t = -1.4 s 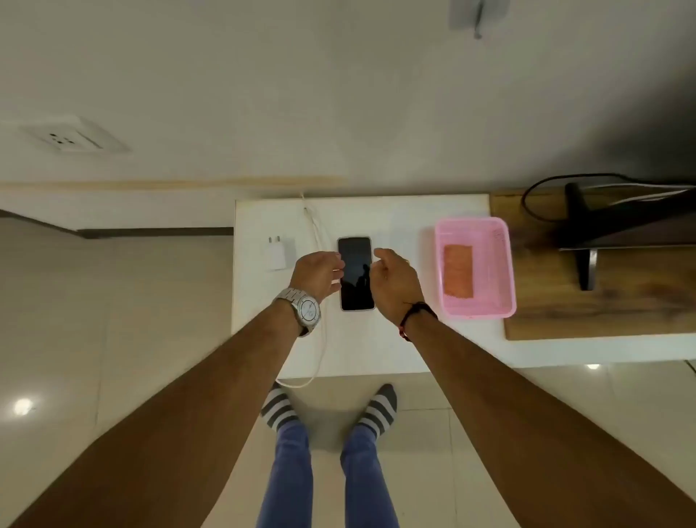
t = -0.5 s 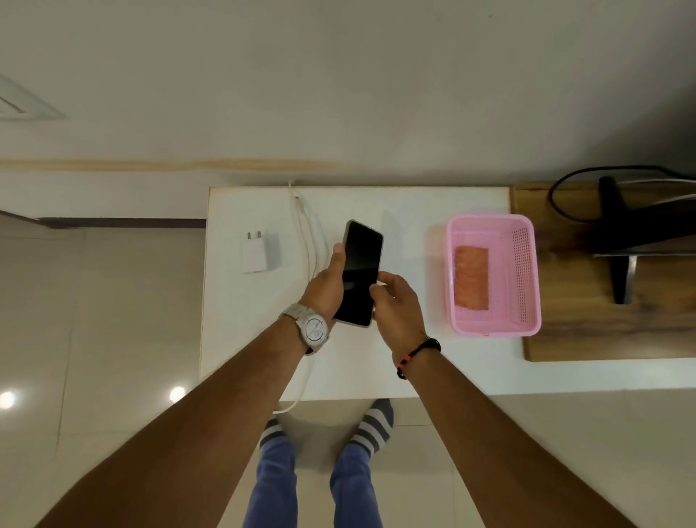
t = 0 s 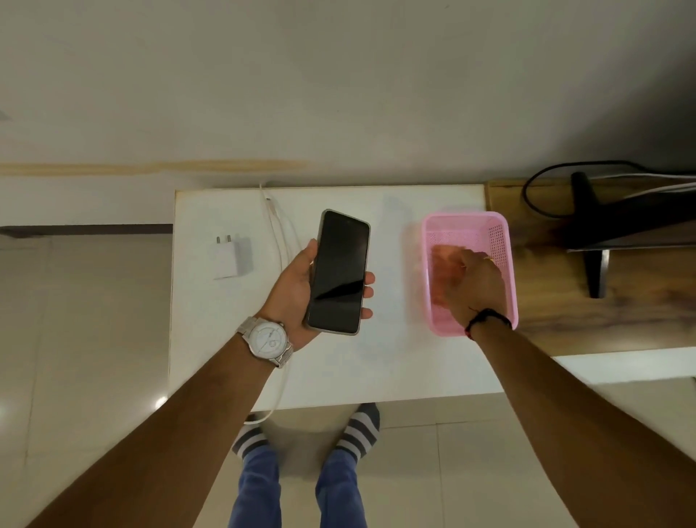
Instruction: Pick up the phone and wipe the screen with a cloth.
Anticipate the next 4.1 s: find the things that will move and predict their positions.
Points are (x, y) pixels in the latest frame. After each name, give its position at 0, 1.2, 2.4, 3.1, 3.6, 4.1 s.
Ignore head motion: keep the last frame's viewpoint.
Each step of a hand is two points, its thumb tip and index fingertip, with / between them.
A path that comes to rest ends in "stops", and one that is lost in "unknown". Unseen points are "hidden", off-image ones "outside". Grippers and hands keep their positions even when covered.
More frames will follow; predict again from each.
black smartphone: (338, 272) (336, 261) (303, 268) (290, 244) (297, 243) (300, 239)
small orange cloth: (446, 273) (319, 245) (263, 250) (285, 288) (294, 278) (285, 240)
left hand: (317, 245)/(362, 259) (305, 218)/(360, 238) (266, 225)/(327, 239) (242, 212)/(314, 212) (247, 214)/(316, 213) (251, 206)/(317, 206)
right hand: (449, 277)/(447, 264) (354, 292)/(325, 265) (289, 275)/(257, 248) (317, 333)/(289, 306) (327, 330)/(297, 287) (311, 275)/(286, 243)

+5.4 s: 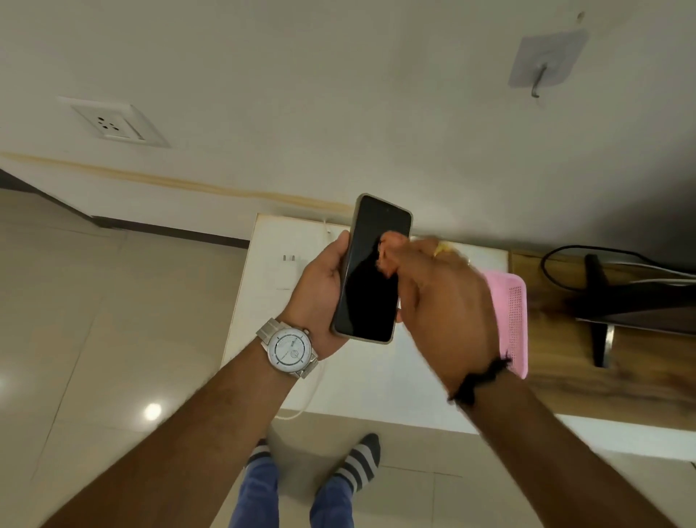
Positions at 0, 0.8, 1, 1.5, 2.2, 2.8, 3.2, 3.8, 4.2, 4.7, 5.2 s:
black smartphone: (372, 268) (378, 285) (381, 297) (367, 279) (377, 279) (366, 256) (355, 256) (379, 279) (378, 282) stops
small orange cloth: (388, 250) (378, 260) (388, 216) (378, 259) (385, 242) (374, 307) (382, 310) (373, 243) (373, 234) (359, 268) (384, 267)
left hand: (350, 237)/(393, 246) (353, 252)/(395, 259) (353, 261)/(402, 272) (334, 248)/(380, 254) (350, 248)/(388, 257) (337, 229)/(385, 238) (325, 232)/(378, 237) (354, 247)/(398, 252) (362, 248)/(401, 258) (364, 248)/(401, 260) (353, 251)/(398, 255)
right hand: (399, 270)/(385, 264) (387, 279)/(372, 267) (400, 225)/(386, 223) (391, 288)/(378, 274) (394, 266)/(382, 246) (394, 344)/(375, 311) (399, 324)/(394, 307) (383, 252)/(372, 255) (384, 239)/(369, 247) (376, 293)/(359, 279) (400, 280)/(382, 273)

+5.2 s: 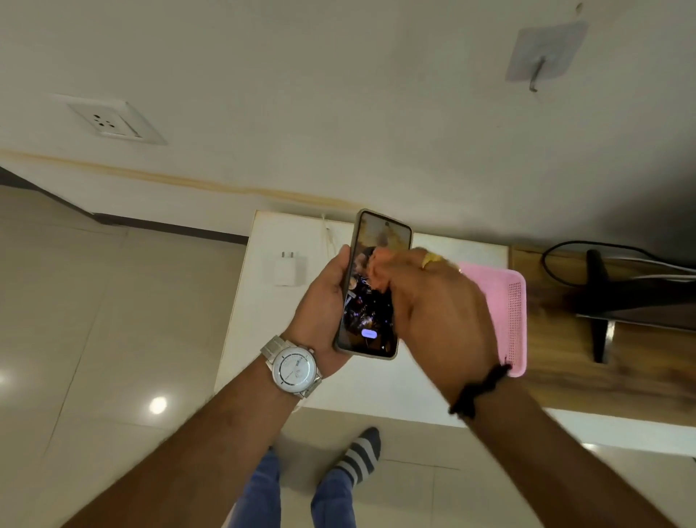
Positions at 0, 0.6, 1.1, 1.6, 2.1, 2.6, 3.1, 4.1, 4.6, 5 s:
black smartphone: (373, 284) (382, 289) (371, 269) (364, 256) (366, 258) (382, 286) (382, 288) (372, 287) (371, 280) (373, 276)
small orange cloth: (380, 267) (403, 224) (388, 261) (368, 299) (365, 301) (373, 257) (373, 216) (394, 230) (391, 239) (369, 261)
left hand: (349, 251)/(394, 255) (354, 254)/(404, 263) (341, 240)/(383, 248) (332, 229)/(372, 239) (333, 233)/(378, 249) (358, 255)/(396, 269) (357, 258)/(395, 259) (344, 256)/(390, 263) (342, 253)/(385, 255) (342, 248)/(381, 258)
right hand: (395, 280)/(377, 273) (419, 232)/(404, 232) (399, 288)/(384, 275) (389, 311)/(377, 299) (381, 326)/(374, 304) (377, 272)/(366, 268) (385, 215)/(371, 226) (401, 227)/(391, 234) (400, 251)/(388, 250) (370, 278)/(362, 271)

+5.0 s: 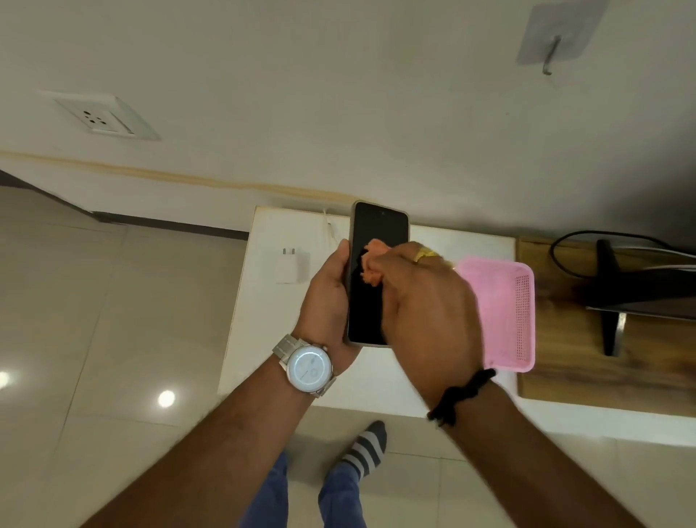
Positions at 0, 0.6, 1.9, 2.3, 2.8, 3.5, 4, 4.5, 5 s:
black smartphone: (377, 274) (378, 271) (393, 294) (392, 284) (383, 267) (404, 301) (393, 291) (385, 276) (389, 279)
small orange cloth: (373, 260) (385, 282) (405, 226) (404, 244) (364, 318) (397, 231) (402, 253) (370, 313) (394, 288)
left hand: (345, 246)/(386, 256) (341, 244)/(387, 253) (358, 263)/(407, 271) (356, 255)/(395, 260) (351, 246)/(393, 260) (373, 272)/(415, 277) (359, 263)/(402, 270) (351, 254)/(395, 270) (358, 255)/(396, 268)
right hand: (374, 278)/(366, 270) (390, 301)/(380, 289) (417, 223)/(404, 230) (415, 260)/(402, 256) (385, 343)/(364, 327) (408, 239)/(393, 236) (416, 270)/(401, 261) (375, 351)/(369, 331) (400, 306)/(388, 295)

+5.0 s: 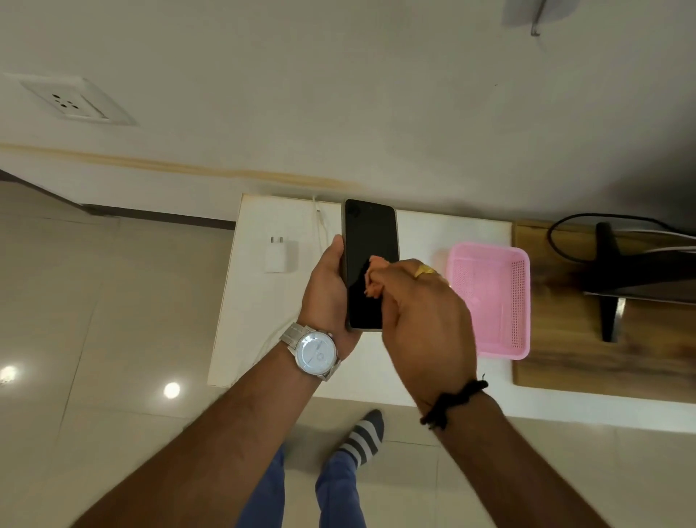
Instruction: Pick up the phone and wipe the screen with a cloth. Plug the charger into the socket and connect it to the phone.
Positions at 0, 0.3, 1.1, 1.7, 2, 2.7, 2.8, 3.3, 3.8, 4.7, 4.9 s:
black smartphone: (371, 265) (379, 277) (379, 290) (368, 268) (366, 270) (367, 287) (364, 286) stops
small orange cloth: (375, 274) (363, 270) (387, 228) (359, 305) (385, 315) (421, 285) (426, 300) (422, 319) (423, 325) (413, 313) (415, 298)
left hand: (340, 241)/(380, 254) (351, 253)/(390, 272) (350, 263)/(390, 266) (338, 245)/(375, 257) (331, 251)/(375, 263) (354, 272)/(367, 278) (358, 288)/(365, 287) (356, 292)/(345, 296) (426, 313)/(421, 325) (413, 278)/(409, 286) (414, 263)/(417, 246)
right hand: (381, 293)/(370, 282) (377, 281)/(361, 282) (400, 235)/(388, 241) (363, 334)/(354, 315) (390, 349)/(391, 330) (423, 285)/(421, 281) (426, 292)/(425, 290) (429, 325)/(424, 311) (427, 331)/(417, 314) (418, 342)/(414, 334) (416, 344)/(417, 343)

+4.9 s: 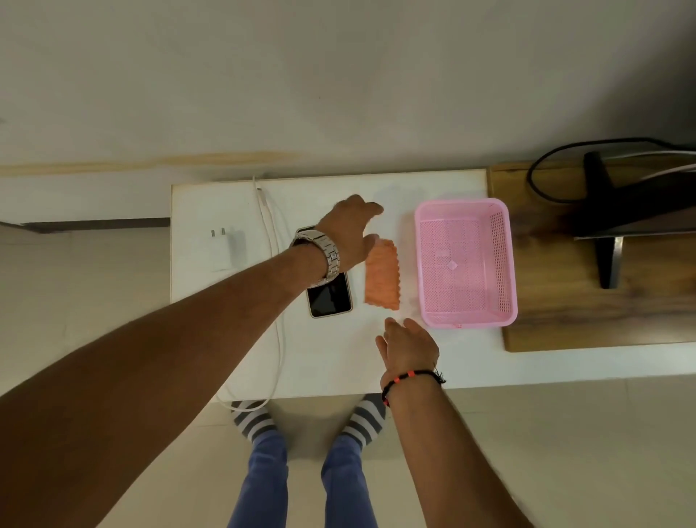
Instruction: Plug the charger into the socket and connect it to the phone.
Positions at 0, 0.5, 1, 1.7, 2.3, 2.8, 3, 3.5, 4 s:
white charger adapter: (219, 251) (219, 251) (219, 251) (220, 252) (169, 262) (143, 266) (138, 270) (133, 245) (147, 254)
white charging cable: (280, 323) (280, 323) (280, 323) (280, 323) (280, 323) (291, 281) (277, 279) (241, 312) (244, 290)
left hand: (373, 235)/(377, 215) (385, 262)/(392, 263) (279, 240)/(288, 243) (207, 245)/(212, 248) (167, 245)/(179, 249) (142, 248)/(156, 249) (139, 249)/(153, 251) (134, 220)/(158, 220) (163, 249)/(171, 238)
right hand: (390, 325)/(394, 322) (387, 294)/(374, 286) (338, 284)/(336, 285) (233, 253)/(232, 243) (184, 251)/(176, 247) (254, 214)/(278, 204) (240, 219)/(246, 211) (184, 283)/(180, 266) (218, 267)/(224, 233)

